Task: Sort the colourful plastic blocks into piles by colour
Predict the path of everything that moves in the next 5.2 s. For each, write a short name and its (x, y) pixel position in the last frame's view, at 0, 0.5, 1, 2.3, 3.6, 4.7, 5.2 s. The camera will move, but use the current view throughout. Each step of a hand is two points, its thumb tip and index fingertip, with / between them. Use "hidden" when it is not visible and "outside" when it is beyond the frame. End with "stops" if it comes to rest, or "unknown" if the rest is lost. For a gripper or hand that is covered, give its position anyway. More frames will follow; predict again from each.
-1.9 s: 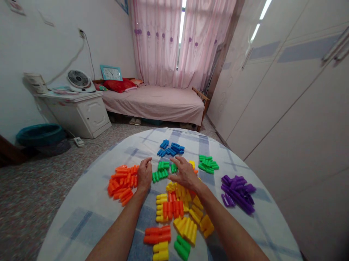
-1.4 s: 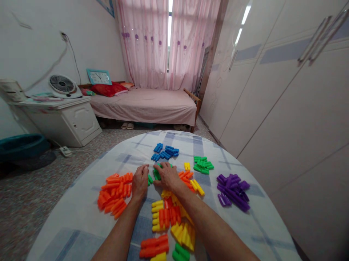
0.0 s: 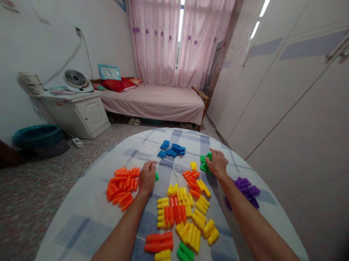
small green block: (156, 176) (155, 177) (181, 163) hidden hidden hidden hidden
small yellow block: (194, 166) (194, 166) (194, 166) (194, 166) (183, 170) (168, 186) (171, 186)
left hand: (153, 165)/(156, 163) (149, 162)/(152, 161) (150, 162)/(155, 162) (161, 170)/(162, 168) (183, 168)/(185, 165) (166, 192)/(169, 183) (172, 196)/(171, 184)
right hand: (207, 157)/(208, 150) (154, 182)/(153, 172) (182, 168)/(179, 161) (212, 186)/(206, 181) stops

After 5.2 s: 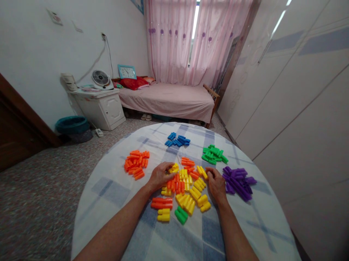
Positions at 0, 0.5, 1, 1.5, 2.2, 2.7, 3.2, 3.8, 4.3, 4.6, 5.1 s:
small yellow block: (174, 167) (172, 166) (171, 165) (174, 167) (159, 143) stops
small yellow block: (174, 171) (172, 170) (172, 169) (175, 170) (166, 157) (159, 149) stops
orange block: (188, 162) (188, 162) (188, 162) (188, 162) (188, 162) (188, 162) (188, 163) (146, 157) (150, 159) stops
orange block: (193, 173) (193, 173) (193, 173) (193, 173) (193, 173) (193, 173) (193, 173) (193, 173) (193, 173) (196, 175) (181, 164)
left hand: (175, 174)/(174, 166) (172, 170)/(172, 166) (170, 167)/(169, 164) (173, 172)/(174, 166) (158, 145)/(158, 142) (183, 162)/(187, 155) (185, 165)/(187, 161) (143, 159)/(145, 155) (190, 173)/(191, 167) (196, 178)/(197, 173) (176, 166)/(180, 164)

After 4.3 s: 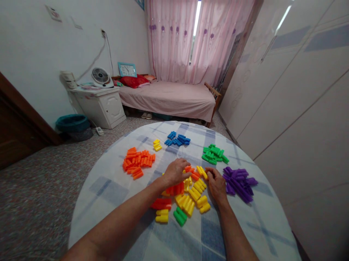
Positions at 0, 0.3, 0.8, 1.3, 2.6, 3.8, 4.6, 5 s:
orange block: (193, 173) (196, 175) (180, 164) (148, 164) stops
small yellow block: (165, 177) (165, 177) (165, 177) (165, 177) (146, 161) (155, 150) stops
thin yellow block: (178, 174) (178, 174) (178, 174) (178, 174) (178, 174) (178, 174) (153, 142) (152, 143)
left hand: (189, 173)/(190, 167) (196, 178)/(197, 173) (175, 166)/(180, 163) (141, 168)/(146, 160) (148, 163)/(150, 158) (171, 165)/(175, 162) (152, 144)/(154, 142) (179, 159)/(183, 154)

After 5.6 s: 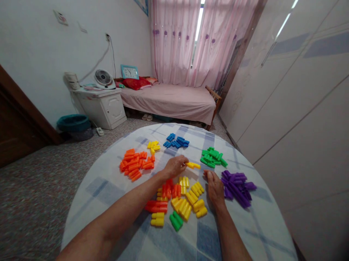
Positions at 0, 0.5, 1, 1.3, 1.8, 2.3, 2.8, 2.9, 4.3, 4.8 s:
long yellow block: (193, 165) (158, 145) stops
wide yellow block: (160, 194) (160, 194) (160, 194) (160, 194) (162, 193) (149, 155) (145, 148) stops
wide orange block: (167, 189) (167, 189) (167, 189) (167, 189) (167, 189) (167, 189) (167, 189) (170, 187) (149, 160) hidden
left hand: (184, 165)/(187, 164) (154, 146)/(155, 144) (159, 186)/(162, 181) (155, 192)/(159, 190) (163, 199)/(160, 194) (149, 157)/(149, 156) (166, 171)/(168, 164) (171, 190)/(174, 176) (158, 178)/(160, 168) (176, 194)/(181, 183)

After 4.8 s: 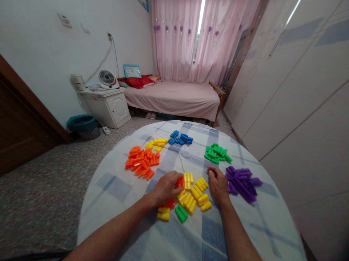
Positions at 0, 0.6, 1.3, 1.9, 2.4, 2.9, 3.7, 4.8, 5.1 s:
orange block: (180, 183) (140, 152) hidden hidden hidden hidden hidden hidden hidden
long orange block: (168, 204) (168, 204) (169, 194) (171, 192) (169, 190) (168, 190) (124, 171) (127, 174) (127, 174)
small yellow block: (164, 214) (164, 214) (164, 214) (164, 214) (164, 214) (164, 214) (164, 214) (176, 206) (177, 198)
left hand: (180, 188)/(185, 178) (149, 161)/(150, 153) (170, 198)/(173, 193) (174, 195)/(177, 190) (172, 192)/(174, 188) (171, 189)/(173, 185) (131, 167)/(131, 162) (174, 211)/(179, 203) (177, 202)/(178, 199)
right hand: (211, 171)/(207, 168) (211, 171)/(207, 168) (211, 171)/(207, 168) (211, 171)/(207, 169) (208, 174)/(205, 170) (213, 195)/(212, 186) (214, 201)/(211, 190) (214, 201)/(210, 191) (200, 209)/(199, 202)

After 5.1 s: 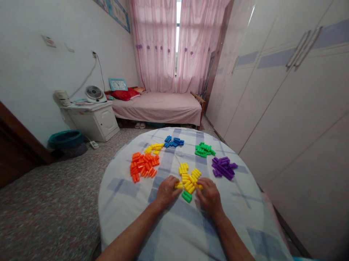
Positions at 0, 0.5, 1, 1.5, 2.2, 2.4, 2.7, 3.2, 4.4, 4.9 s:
small yellow block: (179, 186) (176, 181) (177, 183) (177, 183) (166, 166) (157, 152) hidden hidden hidden hidden
green block: (187, 196) (185, 193) (195, 183) (199, 157) stops
bunch of yellow blocks: (188, 184) (188, 184) (188, 184) (188, 184) (188, 184) (188, 184) (188, 184) (187, 181) hidden (156, 150)
left hand: (179, 189)/(180, 187) (177, 183)/(178, 182) (178, 185)/(179, 183) (178, 185)/(178, 183) (168, 169)/(168, 165) (157, 154)/(157, 151) (166, 158)/(168, 153) (184, 181)/(185, 173) (164, 157)/(163, 150) (180, 183)/(181, 177)
right hand: (197, 189)/(196, 185) (187, 195)/(184, 194) (197, 178)/(195, 178) (202, 162)/(202, 159) (203, 172)/(200, 170) stops

